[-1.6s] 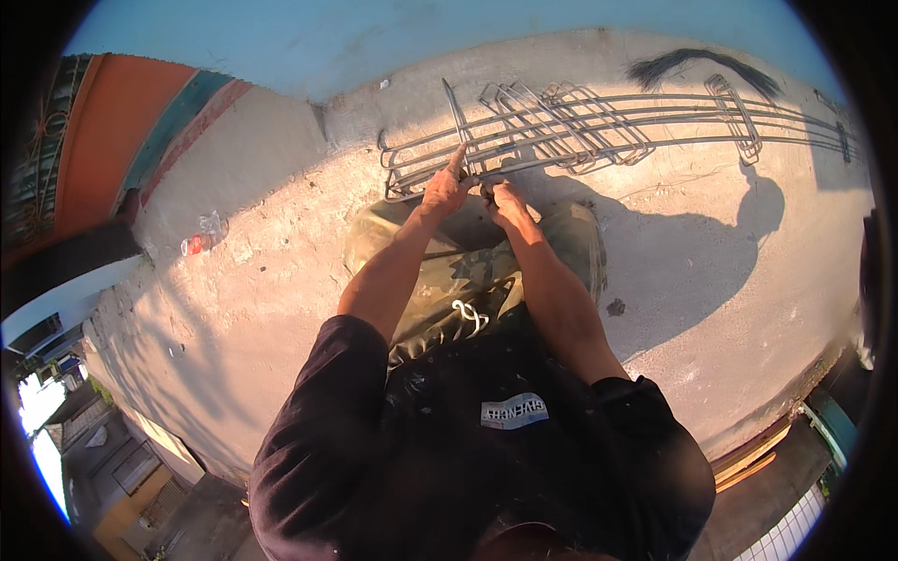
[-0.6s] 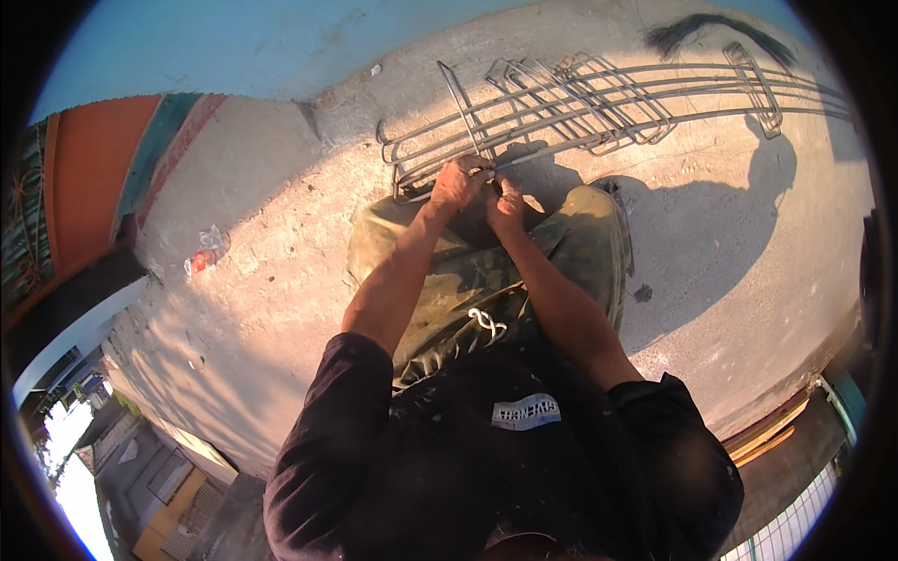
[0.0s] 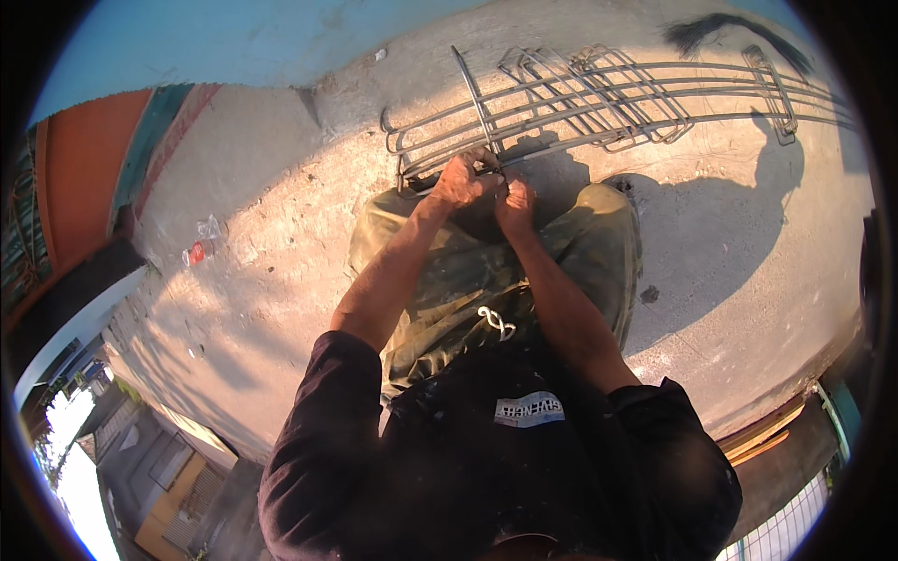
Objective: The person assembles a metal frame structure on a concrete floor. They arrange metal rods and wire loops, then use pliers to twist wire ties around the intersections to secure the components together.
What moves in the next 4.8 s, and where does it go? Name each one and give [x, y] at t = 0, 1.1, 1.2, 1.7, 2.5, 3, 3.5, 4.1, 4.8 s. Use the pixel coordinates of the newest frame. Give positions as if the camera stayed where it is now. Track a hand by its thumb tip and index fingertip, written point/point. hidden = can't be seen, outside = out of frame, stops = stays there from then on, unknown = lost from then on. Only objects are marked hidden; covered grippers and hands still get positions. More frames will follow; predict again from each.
long-handled pliers: hidden [617, 184] [617, 184] [617, 184] hidden hidden [633, 191] [601, 176] [562, 172]
rectangular steel loop: [476, 102] [475, 108] [477, 107] [482, 103] [488, 98] [485, 101] [485, 102] [481, 103] [503, 99]
thin tie wire: [501, 171] [497, 171] [498, 170] [507, 175] [498, 172] [529, 189] [531, 181] [514, 179] hidden
left hand: [497, 181]/[495, 165] [488, 160]/[488, 157] [488, 160]/[488, 158] [489, 178]/[501, 166] [504, 167]/[502, 161] [505, 169]/[499, 165] [503, 161]/[504, 160] [503, 161]/[505, 157] [509, 156]/[519, 149]
right hand: [501, 180]/[500, 183] [501, 177]/[503, 179] [499, 177]/[501, 179] [513, 196]/[517, 191] [499, 176]/[505, 177] [552, 176]/[561, 175] [629, 198]/[641, 193] [618, 203]/[606, 187] [568, 191]/[558, 169]

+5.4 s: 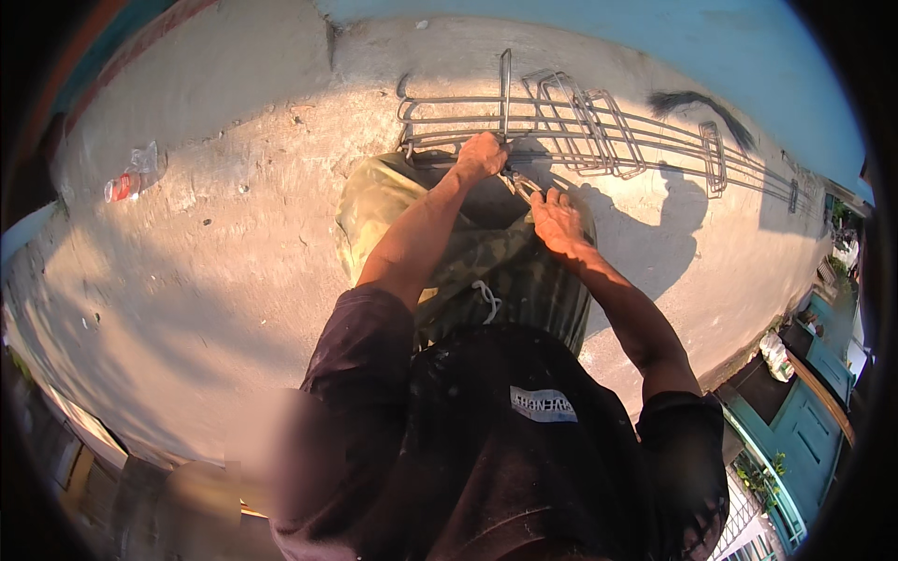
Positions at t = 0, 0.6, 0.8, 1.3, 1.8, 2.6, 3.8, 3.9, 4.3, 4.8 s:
long-handled pliers: [533, 195] [523, 194] [524, 203] [526, 208] [533, 213] [539, 208] [528, 232] [530, 229] [639, 214] [628, 200]
left hand: [508, 149]/[502, 145] [504, 145]/[499, 146] [502, 145]/[493, 142] [522, 160]/[531, 178] [529, 168]/[531, 185] [539, 169]/[542, 183] [518, 200]/[508, 203] [524, 198]/[514, 202] [542, 228]/[532, 240] [458, 99]/[435, 95]
right hand: [543, 210]/[544, 201] [529, 210]/[529, 204] [522, 213]/[516, 218] [521, 208]/[510, 213] [522, 233]/[519, 233] [539, 238]/[555, 217] [522, 252]/[523, 251] [534, 246]/[532, 247] [625, 230]/[620, 232] [510, 132]/[510, 132]

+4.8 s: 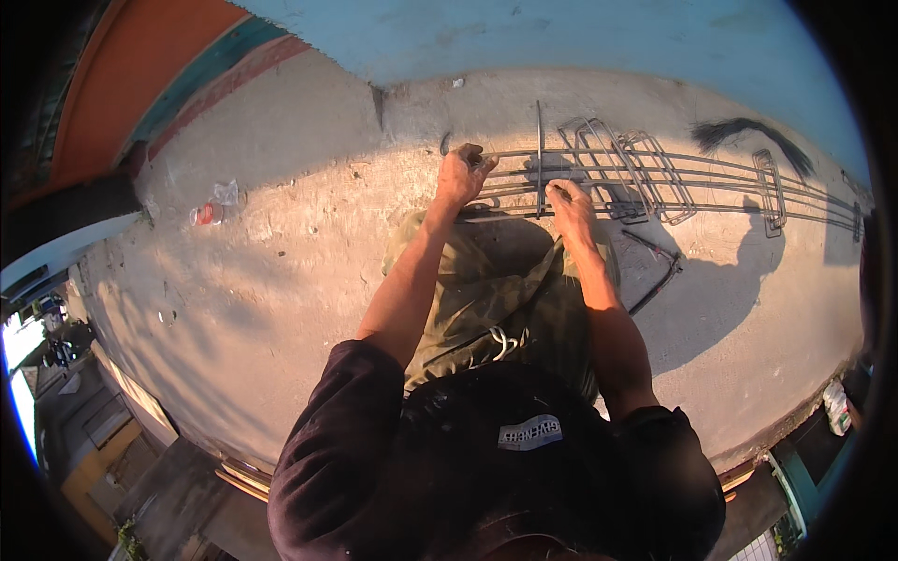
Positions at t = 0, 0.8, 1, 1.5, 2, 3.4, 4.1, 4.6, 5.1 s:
long hooked steel rod: [596, 151] [586, 159] [593, 153] [582, 150] [583, 125] [615, 135] [577, 121] [585, 117] [594, 117]
left hand: [495, 159]/[478, 153] [431, 145]/[427, 145] [432, 163]/[429, 160] [441, 157]/[439, 155] [444, 136]/[445, 135] [439, 130]/[430, 152] [465, 121]/[458, 132] [465, 113]/[460, 122] [465, 112]/[457, 119]
right hand: [548, 187]/[550, 186] [555, 133]/[564, 134] [554, 149]/[566, 153] [557, 147]/[567, 149] [551, 113]/[554, 118] [686, 142]/[677, 144] [528, 133]/[536, 139] [563, 114]/[567, 125] [560, 105]/[550, 119]

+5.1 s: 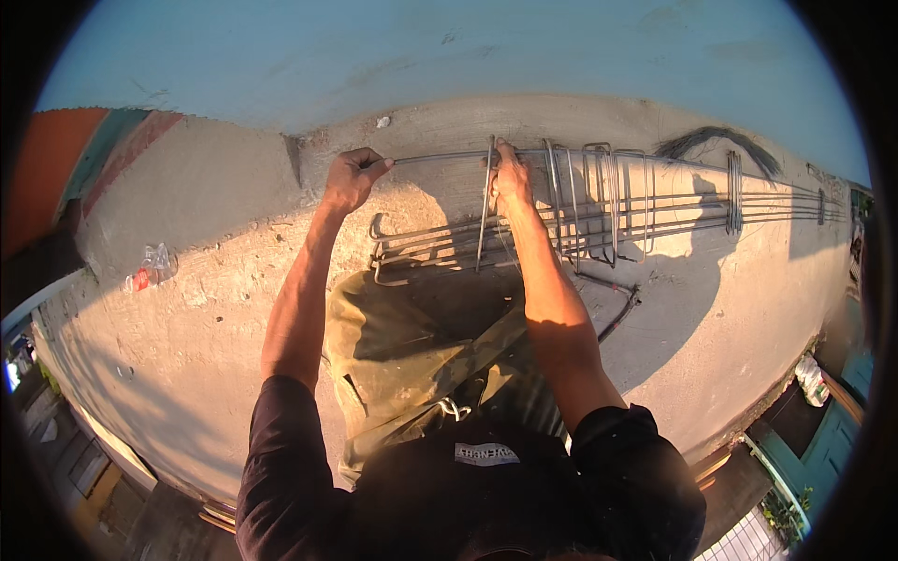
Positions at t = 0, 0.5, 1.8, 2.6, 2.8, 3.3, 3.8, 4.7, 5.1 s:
rectangular steel loop: [485, 203] [477, 202] [477, 200] [478, 214] [477, 215] [478, 217] [471, 233] [485, 229] [482, 230]
left hand: [389, 160]/[382, 167] [384, 150]/[376, 158] [476, 129]/[465, 133] [470, 159]/[468, 163] [469, 159]/[465, 160] [477, 159]/[463, 155] [477, 163]/[461, 167] [476, 161]/[459, 158] [479, 163]/[472, 159]
right hand: [500, 139]/[489, 156] [550, 182]/[545, 183] [487, 205]/[481, 209] [479, 252]/[478, 265] [478, 251]/[475, 258] [477, 250]/[476, 259] [494, 251]/[496, 261] [486, 169]/[486, 166] [484, 173]/[482, 172]

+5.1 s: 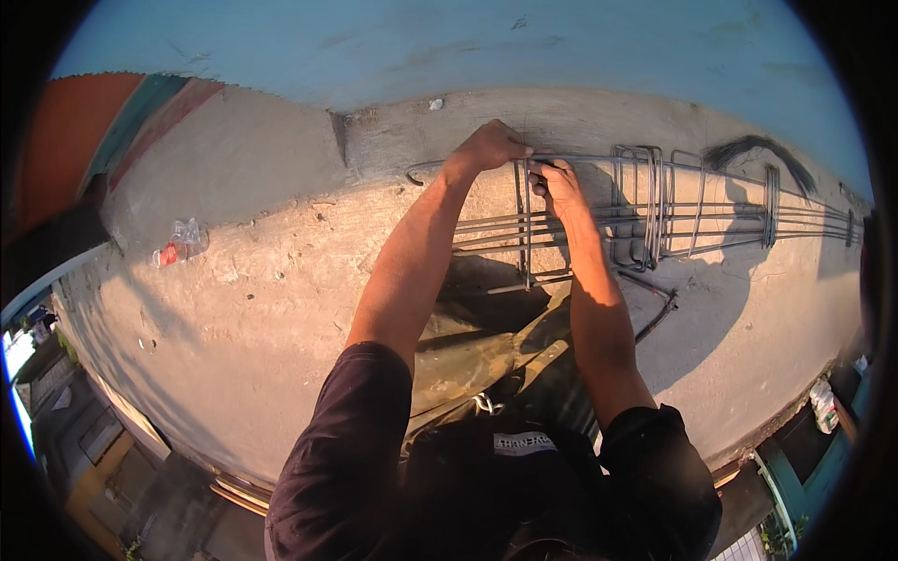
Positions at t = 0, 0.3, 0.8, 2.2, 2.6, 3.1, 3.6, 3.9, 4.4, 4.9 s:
long-handled pliers: [659, 300] [659, 300] [659, 300] [659, 300] [659, 300] [659, 300] [659, 300] [644, 302] [669, 290] [622, 187]
long hooked steel rod: [596, 157] [594, 156] [590, 157] [583, 153] [589, 155] [622, 155] [592, 152] stops
rectangular steel loop: [528, 222] [527, 223] [545, 222] [546, 231] [542, 227] [515, 222] [564, 227] [574, 243] [546, 231] [515, 228]
thin tie wire: [533, 160] [524, 161] [520, 161] [511, 159] [518, 158] [524, 131] [489, 78] [465, 48] [527, 52] [575, 74]
left hand: [530, 152]/[521, 148] [526, 152]/[518, 149] [528, 144]/[521, 150] [501, 155]/[490, 137] [513, 159]/[494, 128] [523, 161]/[510, 143] [519, 147]/[508, 145] [513, 140]/[502, 148] [501, 161]/[503, 143] [532, 164]/[524, 155]
right hand: [534, 164]/[532, 162] [527, 174]/[522, 170] [519, 177]/[519, 168] [515, 173]/[511, 158] [525, 176]/[522, 163] [543, 129]/[539, 127] [622, 243]/[610, 249] [641, 306]/[649, 317] [685, 284]/[677, 278] [648, 228]/[638, 210]

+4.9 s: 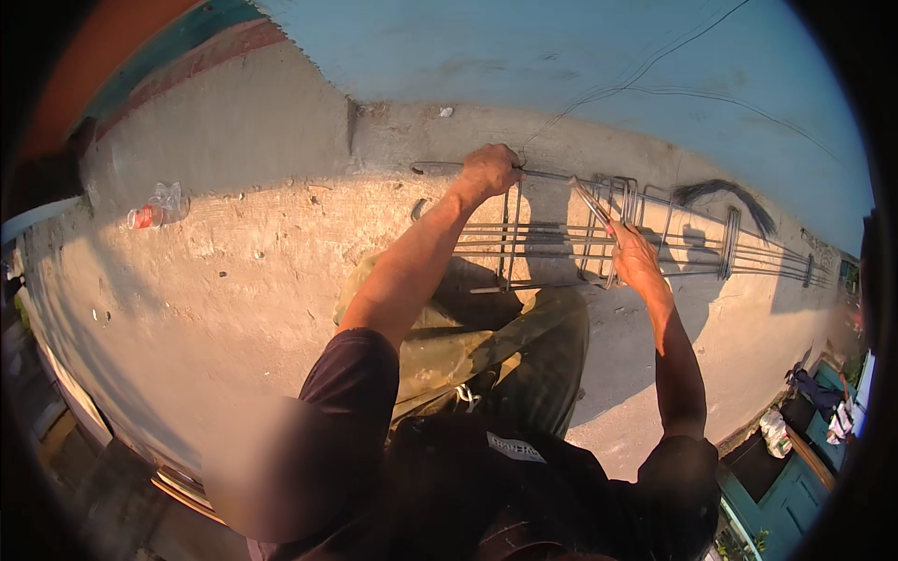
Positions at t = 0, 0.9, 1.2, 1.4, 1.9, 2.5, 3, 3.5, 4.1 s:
long-handled pliers: [599, 210] [564, 149] [561, 159] [564, 153] [567, 157] [574, 172] [583, 187] [588, 162] [595, 150]
long hooked steel rod: [575, 178] [584, 178] [574, 178] [562, 176] [563, 175] [556, 177] [515, 167] stops
rectangular steel loop: [514, 229] [497, 226] [485, 228] [459, 225] stops
thin tie wire: [575, 107] [587, 103] [652, 121] [700, 140] [660, 105] [596, 108] hidden hidden hidden
left hand: [523, 179]/[516, 171] [527, 181]/[519, 169] [502, 174]/[489, 164] [463, 161]/[447, 171] [460, 154]/[450, 172] [452, 159]/[450, 170] [564, 187]/[568, 155] [574, 174]/[570, 157] [589, 161]/[576, 152]
right hand: [619, 247]/[612, 231] [596, 150]/[579, 129] [595, 154]/[587, 148] [596, 149]/[588, 146] [603, 149]/[589, 148] [596, 185]/[595, 174] [595, 203]/[602, 196] [618, 168]/[602, 144] [626, 147]/[607, 138]

